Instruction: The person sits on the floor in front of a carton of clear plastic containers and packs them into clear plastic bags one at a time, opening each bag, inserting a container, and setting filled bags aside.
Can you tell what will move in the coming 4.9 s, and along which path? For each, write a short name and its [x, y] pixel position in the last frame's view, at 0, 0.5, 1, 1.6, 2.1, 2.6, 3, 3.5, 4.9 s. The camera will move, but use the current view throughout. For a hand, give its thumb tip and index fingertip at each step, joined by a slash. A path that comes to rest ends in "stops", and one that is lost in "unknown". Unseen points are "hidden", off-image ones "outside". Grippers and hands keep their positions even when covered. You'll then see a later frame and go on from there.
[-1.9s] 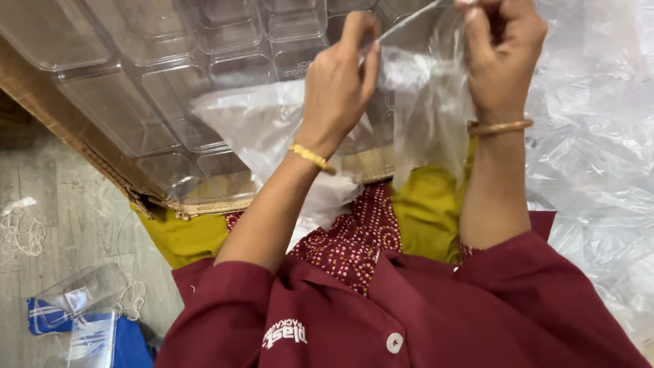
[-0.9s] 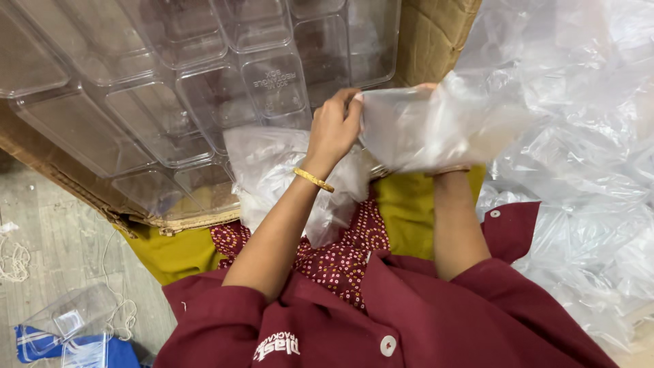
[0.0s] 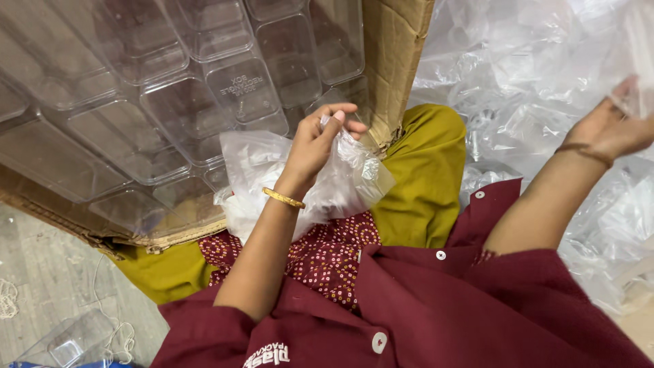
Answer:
clear plastic bag: [347, 169] [344, 168] [346, 173] [338, 165] [352, 169] [431, 142] [439, 139] [388, 191] hidden
clear rectangular plastic container: hidden hidden [333, 110] [333, 110] [350, 130] [439, 128] [441, 126] [385, 204] hidden
left hand: [341, 113]/[355, 108] [323, 102]/[348, 108] [344, 126]/[343, 126] [313, 138]/[306, 143] [329, 133]/[323, 107] [409, 94]/[417, 84] [403, 111]/[396, 111] [390, 92]/[379, 99] [342, 116]/[333, 115]
right hand: outside [369, 148]/[371, 125] [375, 134]/[372, 126] [369, 118]/[363, 112] [393, 139]/[377, 117] [477, 97]/[475, 94] [458, 88]/[457, 85] [423, 122]/[398, 118] [371, 121]/[366, 114]

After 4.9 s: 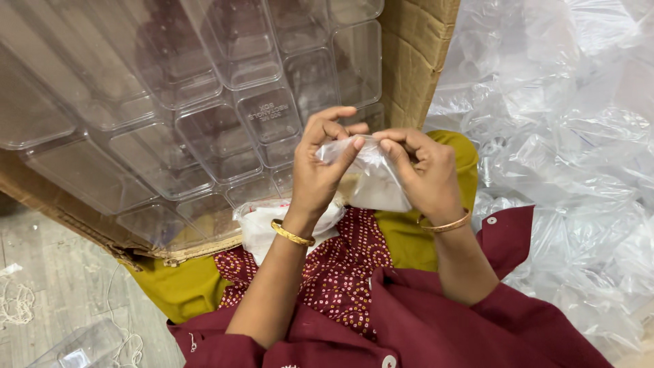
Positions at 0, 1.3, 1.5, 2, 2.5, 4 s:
clear plastic bag: [368, 172] [315, 188] [305, 198] [289, 158] [311, 181] [300, 234]
clear rectangular plastic container: [270, 117] [270, 117] [270, 117] [275, 104] [302, 141] [294, 243]
left hand: [359, 140]/[351, 139] [284, 154]/[301, 160] [247, 164]/[257, 178] [245, 117]/[240, 90] [269, 136]/[267, 116] [296, 146]/[291, 143]
right hand: [387, 145]/[381, 138] [336, 126]/[331, 127] [336, 144]/[333, 165] [313, 87]/[298, 62] [343, 120]/[330, 102] [354, 157]/[305, 173]

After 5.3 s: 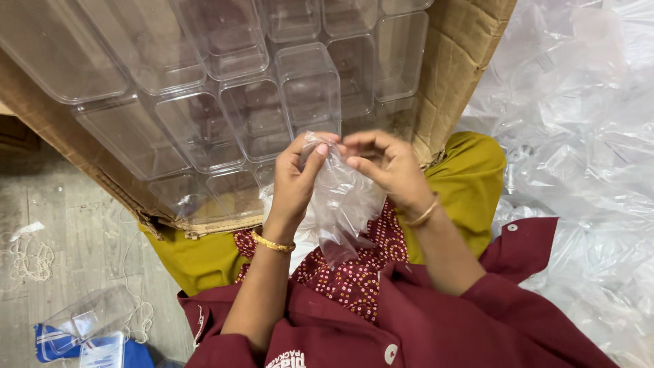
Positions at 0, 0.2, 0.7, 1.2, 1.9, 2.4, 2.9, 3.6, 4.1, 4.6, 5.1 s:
clear plastic bag: [339, 196] [338, 196] [336, 167] [323, 141] [358, 182] [388, 179] hidden hidden hidden hidden hidden
clear rectangular plastic container: [309, 88] [309, 88] [309, 88] [314, 80] [349, 173] [380, 190] hidden hidden hidden hidden hidden
clear plastic bag: hidden hidden hidden hidden hidden hidden [347, 189] [345, 196] [332, 211] [334, 188] [351, 197]
clear rectangular plastic container: hidden hidden hidden hidden hidden hidden hidden [319, 144] [319, 144] [319, 144] [341, 165]
left hand: [327, 148]/[335, 141] [326, 150]/[335, 147] [277, 128]/[275, 144] [284, 90]/[283, 65] [311, 138]/[313, 129] [325, 133]/[326, 124] [330, 139]/[344, 137] [324, 157]/[332, 145] [295, 167]/[298, 185] [302, 166]/[304, 148] [312, 162]/[310, 144]
right hand: [358, 157]/[357, 137] [354, 150]/[354, 144] [405, 106]/[395, 118] [366, 87]/[343, 54] [360, 119]/[349, 129] [443, 136]/[425, 126] [562, 72]/[588, 56] [346, 170]/[343, 160] [351, 180]/[348, 189] [354, 146]/[341, 132] [386, 150]/[380, 140]

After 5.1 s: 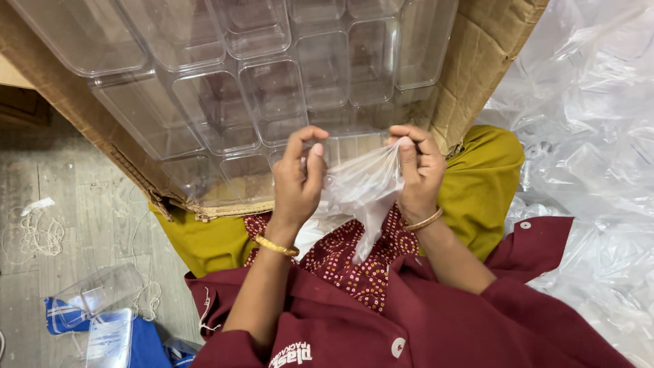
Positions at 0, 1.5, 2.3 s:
clear plastic bag: [363, 186] [322, 173] [373, 198]
clear rectangular plastic container: [356, 153] [295, 112] [363, 207]
left hand: [325, 149]/[324, 130] [276, 142]/[276, 128] [339, 158]/[335, 153]
right hand: [401, 140]/[396, 129] [360, 94]/[350, 90] [408, 113]/[395, 114]

